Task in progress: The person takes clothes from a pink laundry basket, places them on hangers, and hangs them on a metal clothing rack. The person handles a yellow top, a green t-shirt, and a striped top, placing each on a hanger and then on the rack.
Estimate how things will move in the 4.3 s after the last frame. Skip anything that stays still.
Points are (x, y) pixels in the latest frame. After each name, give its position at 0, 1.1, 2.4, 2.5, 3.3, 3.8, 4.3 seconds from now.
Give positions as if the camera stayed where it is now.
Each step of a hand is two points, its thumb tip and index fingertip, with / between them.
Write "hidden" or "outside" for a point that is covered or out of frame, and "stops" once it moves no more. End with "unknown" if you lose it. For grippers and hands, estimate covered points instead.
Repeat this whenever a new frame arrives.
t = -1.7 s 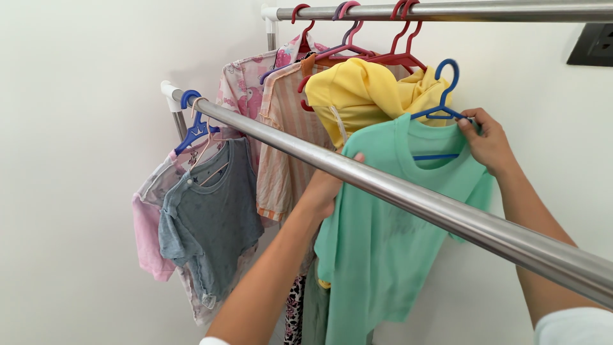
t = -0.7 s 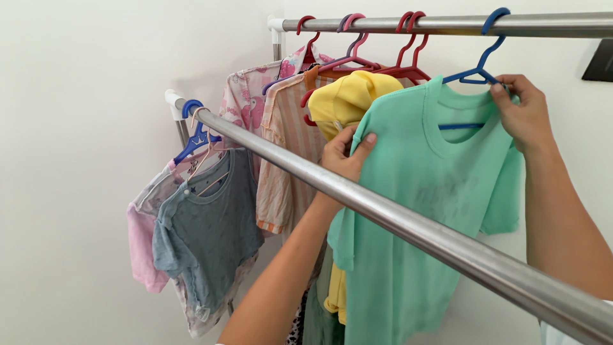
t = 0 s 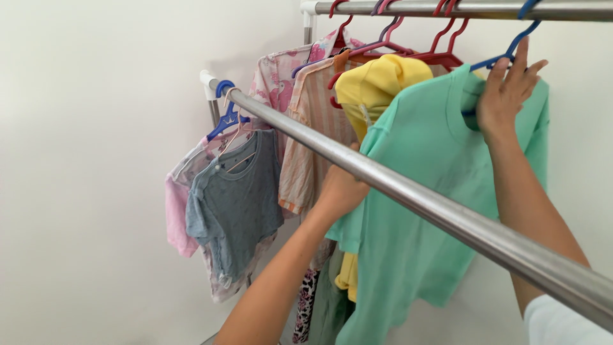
mint green t-shirt: (436, 182) (411, 174) hidden hidden hidden hidden hidden
blue plastic hanger: (506, 58) (462, 42) hidden hidden hidden hidden hidden
left hand: (375, 169)/(366, 154) (310, 202)/(311, 204) outside outside outside outside outside
right hand: (504, 62)/(526, 42) (452, 123)/(480, 112) outside outside outside outside outside

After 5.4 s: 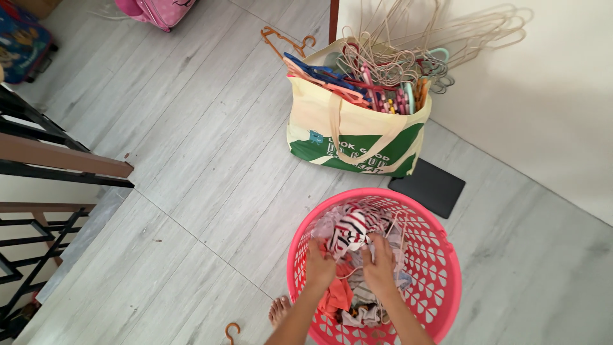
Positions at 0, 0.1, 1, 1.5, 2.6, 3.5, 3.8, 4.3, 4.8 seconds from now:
red, navy and white striped top: (350, 230) (351, 228) (336, 247) (332, 253) (407, 315) (452, 322) (474, 322) (489, 302) (544, 264)
pale pink wire hanger: (388, 244) (388, 248) (386, 287) (418, 288) (579, 290) outside outside outside outside
left hand: (327, 254)/(320, 239) (333, 257)/(323, 225) (313, 231)/(323, 227) (343, 234)/(343, 229) (533, 334)/(518, 297) unknown
right hand: (364, 246)/(367, 235) (369, 248)/(369, 238) (370, 283)/(366, 280) (408, 299)/(416, 303) outside/(508, 309) outside outside unknown

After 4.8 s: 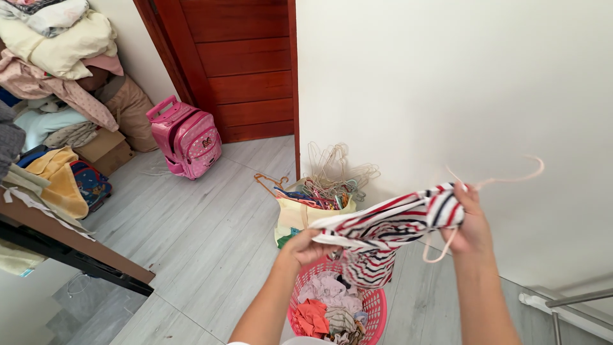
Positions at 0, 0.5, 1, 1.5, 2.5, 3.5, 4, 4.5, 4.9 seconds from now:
red, navy and white striped top: (383, 232) (336, 235) (384, 243) (383, 247) (376, 242) (375, 228) (356, 255) (394, 259) (365, 247)
pale pink wire hanger: (460, 201) (428, 244) (396, 219) (390, 228) (469, 211) (442, 234) (418, 246) (412, 247) (408, 248)
left hand: (324, 230)/(334, 225) (322, 179)/(357, 194) (377, 196)/(402, 218) (391, 220)/(402, 220) (358, 214)/(367, 214) (325, 201)/(338, 197) (356, 222)/(366, 221) (404, 247)/(411, 251) (357, 222)/(368, 225)
right hand: (458, 186)/(459, 182) (420, 230)/(425, 235) (385, 218)/(373, 219) (388, 221)/(374, 222) (455, 200)/(445, 189) (448, 227)/(442, 222) (416, 234)/(415, 235) (384, 245)/(366, 243) (400, 242)/(384, 237)

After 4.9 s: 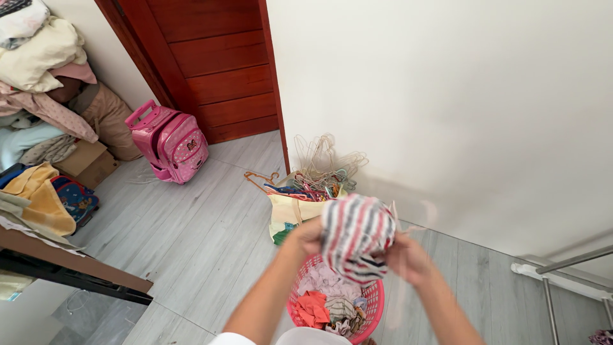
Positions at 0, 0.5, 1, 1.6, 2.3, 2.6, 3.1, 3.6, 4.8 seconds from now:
red, navy and white striped top: (356, 238) (368, 237) (333, 205) (365, 243) (344, 221) (362, 235) (333, 214) (337, 232) (348, 223)
pale pink wire hanger: (398, 235) (493, 220) (393, 210) (406, 194) (378, 184) (403, 178) (396, 221) (368, 230) (397, 174)
left hand: (346, 214)/(357, 215) (310, 200)/(317, 199) (363, 208)/(358, 183) (325, 192)/(319, 190) (353, 186)/(365, 176) (327, 209)/(333, 202) (319, 204)/(329, 182) (351, 217)/(357, 207) (359, 169)/(365, 168)
right hand: (391, 229)/(375, 225) (465, 211)/(453, 217) (366, 227)/(368, 210) (396, 195)/(391, 195) (360, 186)/(357, 178) (385, 175)/(385, 170) (392, 206)/(388, 205) (362, 220)/(357, 219) (358, 204)/(357, 208)

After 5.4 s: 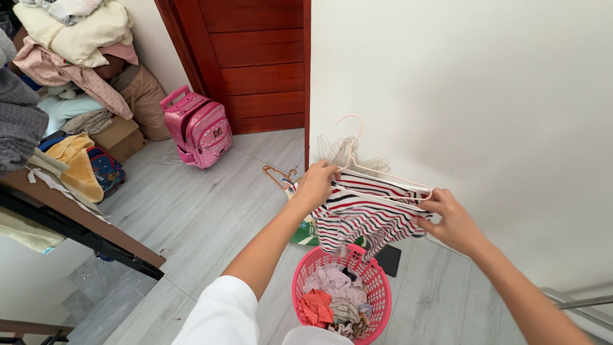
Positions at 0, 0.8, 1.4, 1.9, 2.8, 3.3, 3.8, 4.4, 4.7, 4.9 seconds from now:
red, navy and white striped top: (366, 216) (370, 225) (381, 241) (383, 224) (393, 235) (371, 211) (381, 212) (382, 222) (379, 226) (377, 218)
pale pink wire hanger: (362, 177) (370, 179) (394, 190) (400, 184) (404, 183) (365, 153) (390, 158) (392, 166) (391, 175) (380, 165)
left hand: (330, 178)/(338, 177) (336, 177)/(350, 170) (352, 189)/(353, 187) (357, 187)/(359, 178) (355, 189)/(352, 181) (320, 156)/(324, 152) (337, 159)/(342, 154) (335, 172)/(344, 162) (341, 178)/(348, 170) (332, 167)/(343, 162)
right hand: (415, 222)/(418, 210) (414, 207)/(419, 215) (435, 208)/(429, 214) (436, 207)/(433, 194) (439, 204)/(429, 209) (468, 233)/(461, 231) (448, 189)/(435, 187) (450, 182)/(442, 177) (430, 214)/(423, 201) (440, 189)/(421, 173)

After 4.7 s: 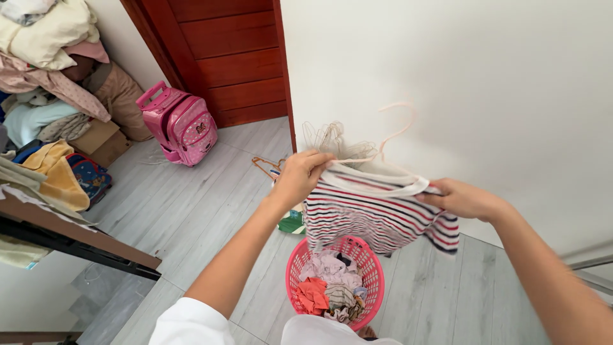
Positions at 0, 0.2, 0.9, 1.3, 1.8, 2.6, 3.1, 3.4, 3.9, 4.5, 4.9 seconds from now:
red, navy and white striped top: (369, 213) (367, 205) (372, 262) (420, 233) (526, 280) outside outside outside outside outside outside
pale pink wire hanger: (378, 161) (368, 151) (388, 183) (440, 195) (596, 229) outside outside outside outside outside hidden
left hand: (327, 167)/(334, 158) (318, 156)/(329, 150) (341, 191)/(353, 186) (389, 198)/(402, 191) (528, 218)/(553, 216) outside outside outside outside outside (464, 294)/(460, 288)
right hand: (420, 199)/(413, 186) (429, 173)/(410, 158) (434, 217)/(419, 213) (496, 220)/(477, 208) outside outside outside outside outside outside outside

